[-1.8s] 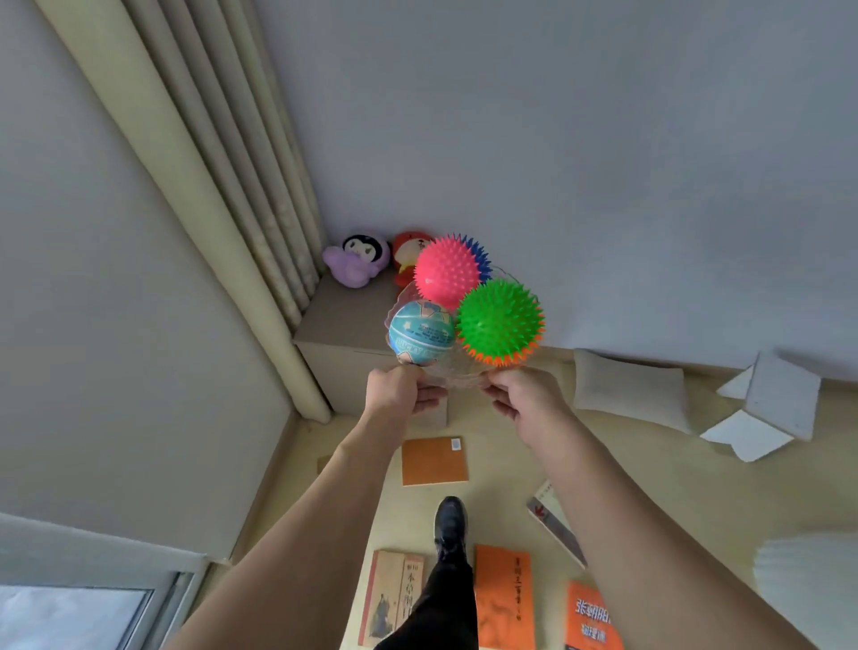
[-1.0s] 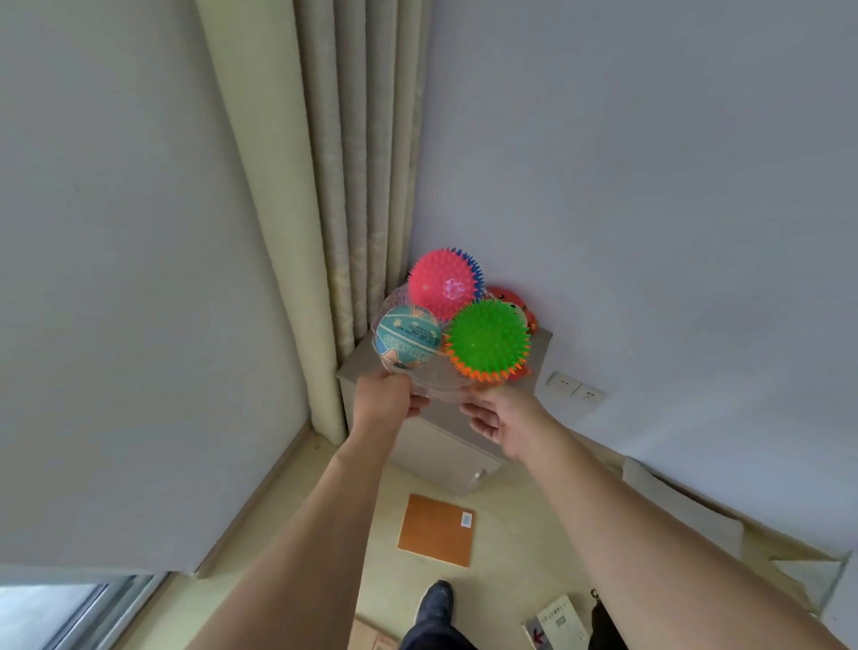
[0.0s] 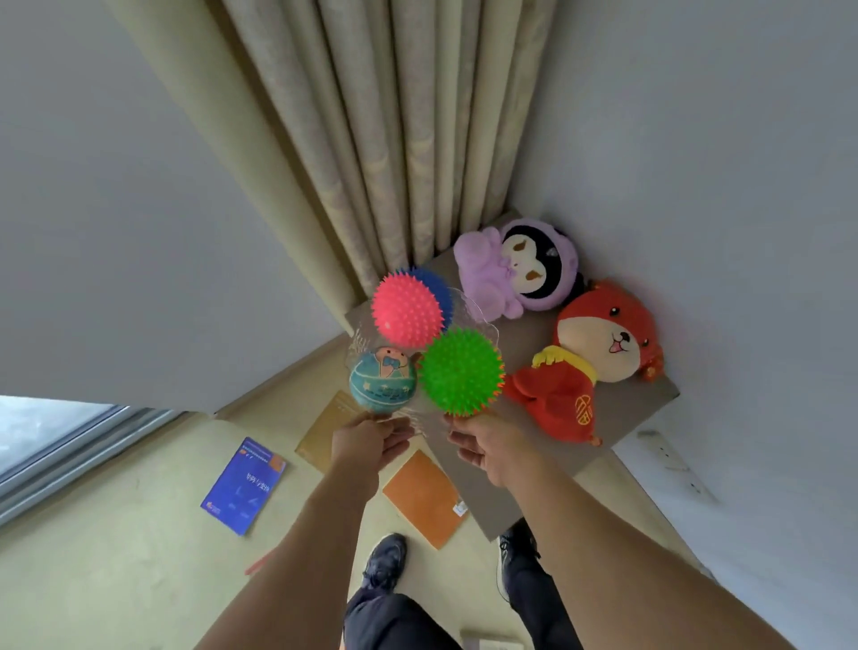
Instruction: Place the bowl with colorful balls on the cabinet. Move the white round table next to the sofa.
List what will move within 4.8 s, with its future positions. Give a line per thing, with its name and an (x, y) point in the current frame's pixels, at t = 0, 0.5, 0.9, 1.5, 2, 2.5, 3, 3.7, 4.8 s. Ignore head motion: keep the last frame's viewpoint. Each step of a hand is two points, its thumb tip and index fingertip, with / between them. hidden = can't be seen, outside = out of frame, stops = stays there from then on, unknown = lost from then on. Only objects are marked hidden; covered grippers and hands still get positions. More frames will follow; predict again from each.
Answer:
clear bowl of colorful balls: (422, 354) (444, 377) stops
left hand: (384, 436)/(393, 417) (417, 447)/(424, 428) (431, 449)/(428, 448) (377, 564)/(362, 544) outside outside outside outside outside
right hand: (445, 424)/(448, 417) (474, 429)/(476, 425) (503, 446)/(501, 453) (478, 493)/(464, 464) outside outside outside outside outside

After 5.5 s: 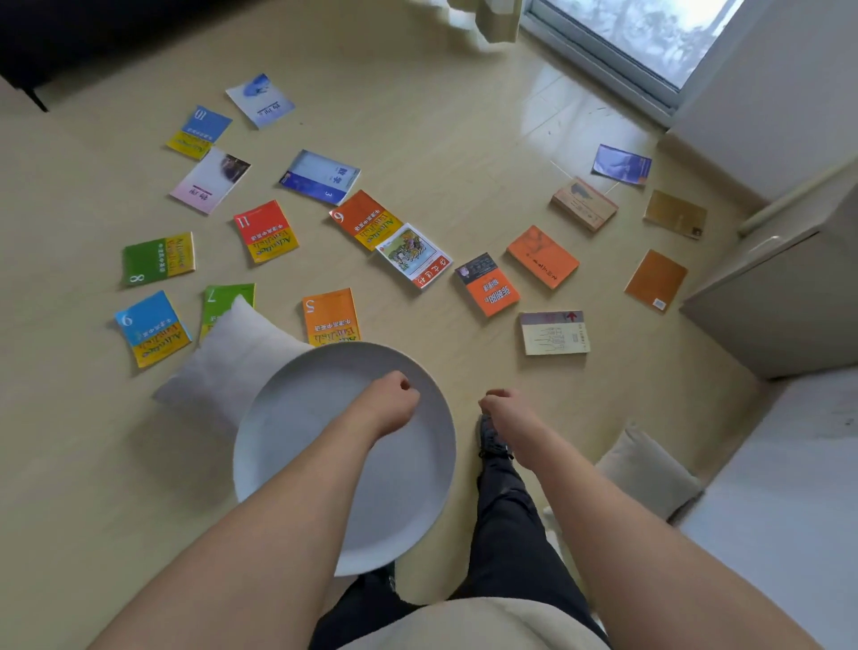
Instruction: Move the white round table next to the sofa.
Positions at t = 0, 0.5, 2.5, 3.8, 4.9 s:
white round table with ribbed base: (346, 456) (346, 456) (354, 402) outside outside
left hand: (410, 390)/(409, 395) (396, 448)/(395, 445) (307, 312)/(315, 298) outside outside
right hand: (479, 406)/(476, 404) (450, 496)/(442, 496) (425, 372)/(435, 355) outside outside

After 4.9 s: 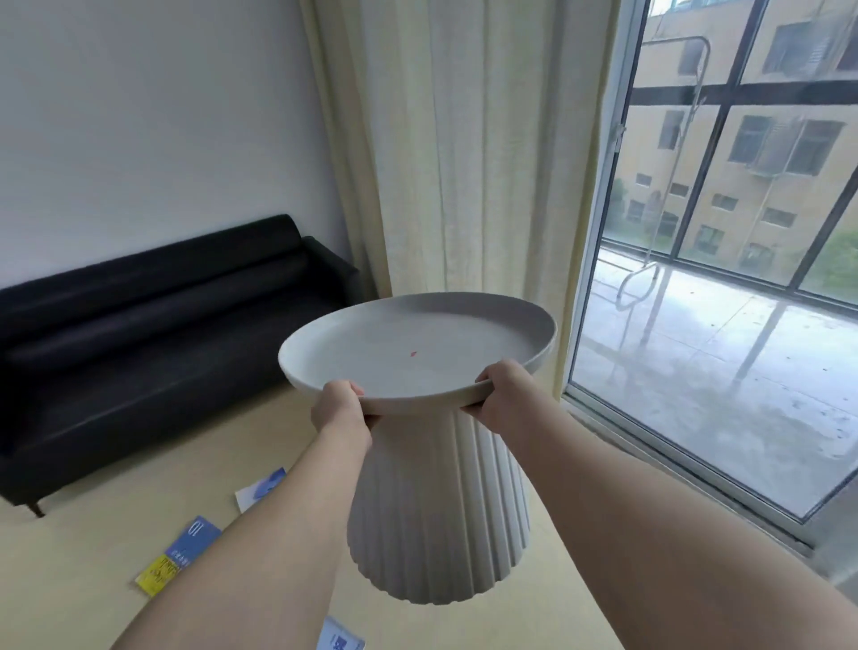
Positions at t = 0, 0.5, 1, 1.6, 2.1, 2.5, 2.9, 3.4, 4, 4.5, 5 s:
white round table with ribbed base: (428, 422) (405, 373) (375, 328) (381, 283) (382, 269) (394, 285) (401, 305) (402, 312) stops
left hand: (360, 398)/(358, 387) (360, 346)/(360, 342) (342, 305)/(343, 301) (359, 274)/(360, 270) (361, 271)/(364, 268) (370, 300)/(371, 296) (379, 323)/(381, 322) (376, 294)/(378, 297) (368, 253)/(367, 263) (319, 259)/(322, 259) (280, 272)/(281, 279)
right hand: (481, 393)/(485, 380) (439, 342)/(442, 341) (402, 307)/(400, 303) (402, 270)/(402, 264) (398, 262)/(397, 257) (403, 295)/(404, 289) (410, 320)/(412, 318) (410, 291)/(407, 290) (396, 245)/(395, 244) (355, 247)/(354, 255) (317, 253)/(318, 261)

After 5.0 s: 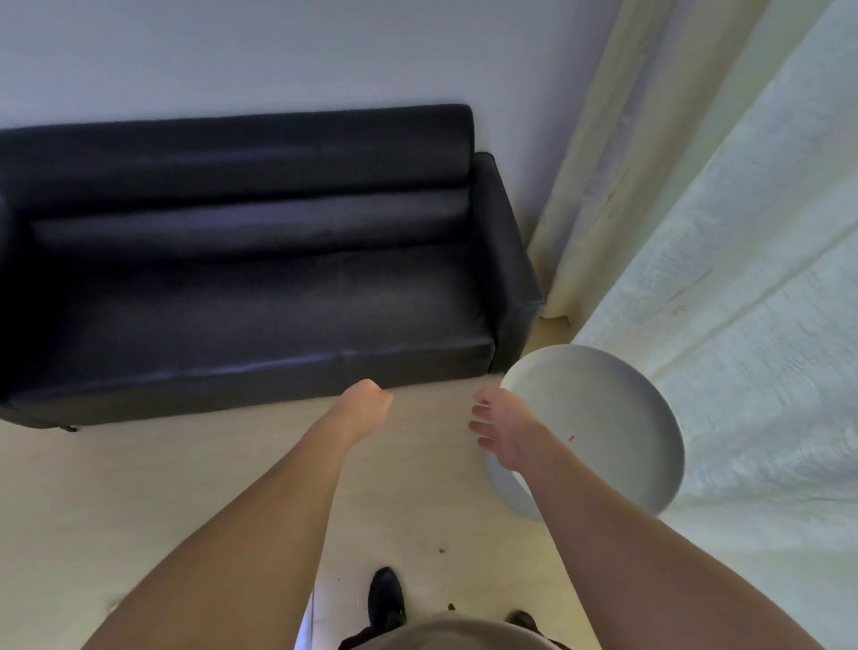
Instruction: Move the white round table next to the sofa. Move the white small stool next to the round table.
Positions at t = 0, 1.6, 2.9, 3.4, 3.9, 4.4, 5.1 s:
left hand: (373, 402)/(368, 418) outside unknown

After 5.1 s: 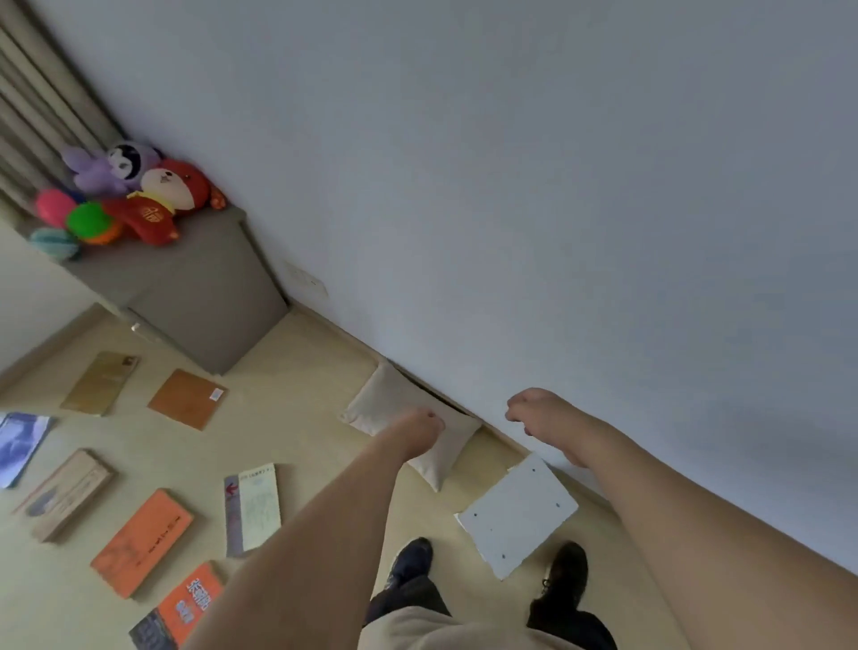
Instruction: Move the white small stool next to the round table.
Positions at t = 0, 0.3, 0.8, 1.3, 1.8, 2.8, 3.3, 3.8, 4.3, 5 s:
small white stool: (517, 516) (517, 516) (517, 516) (519, 515) (465, 534) outside outside hidden hidden outside
left hand: (433, 422)/(437, 431) (428, 469)/(434, 478) (474, 535)/(471, 549) (484, 509)/(475, 521) (400, 549)/(402, 570) outside unknown
right hand: (517, 418)/(518, 416) (536, 424)/(525, 419) (521, 470)/(525, 450) (515, 472)/(534, 470) (469, 480)/(482, 480) outside outside unknown

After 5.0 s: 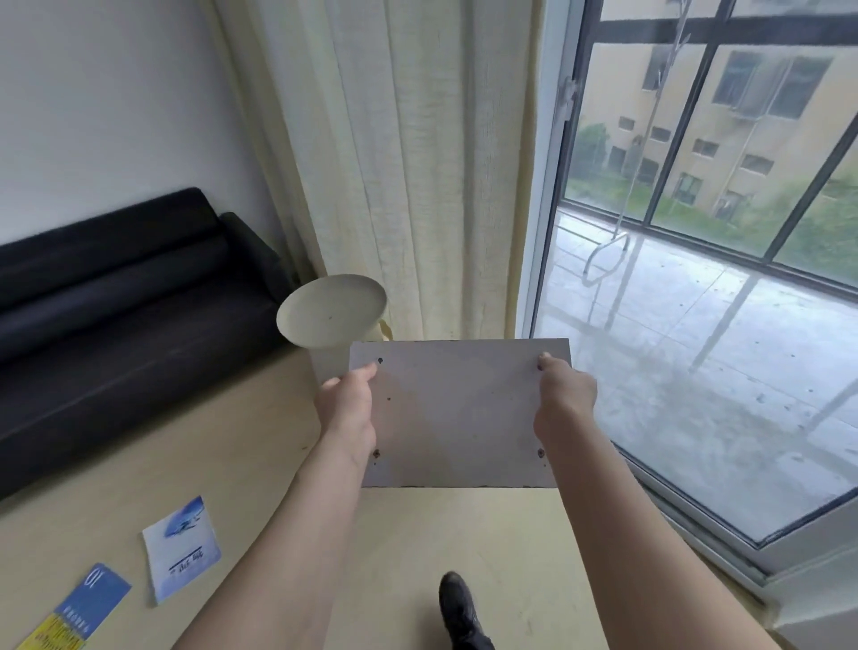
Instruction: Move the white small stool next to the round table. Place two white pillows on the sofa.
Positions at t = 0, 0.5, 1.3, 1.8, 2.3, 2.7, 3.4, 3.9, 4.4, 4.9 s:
small white stool: (459, 413) (430, 353) (300, 352) (334, 412) (344, 424) (356, 411) (356, 411) (356, 411) (356, 411) hidden
left hand: (380, 365)/(376, 373) (358, 310)/(361, 319) (256, 299)/(245, 310) (293, 363)/(292, 364) (309, 379)/(307, 386) (314, 369)/(312, 373) (296, 290)/(299, 293) (354, 288)/(367, 288) (434, 401)/(457, 402) outside
right hand: (539, 349)/(542, 365) (467, 282)/(464, 287) (324, 280)/(325, 283) (341, 362)/(358, 370) (349, 378)/(355, 383) (342, 366)/(355, 370) (327, 305)/(348, 303) (365, 327)/(388, 332) (430, 489)/(465, 499) outside

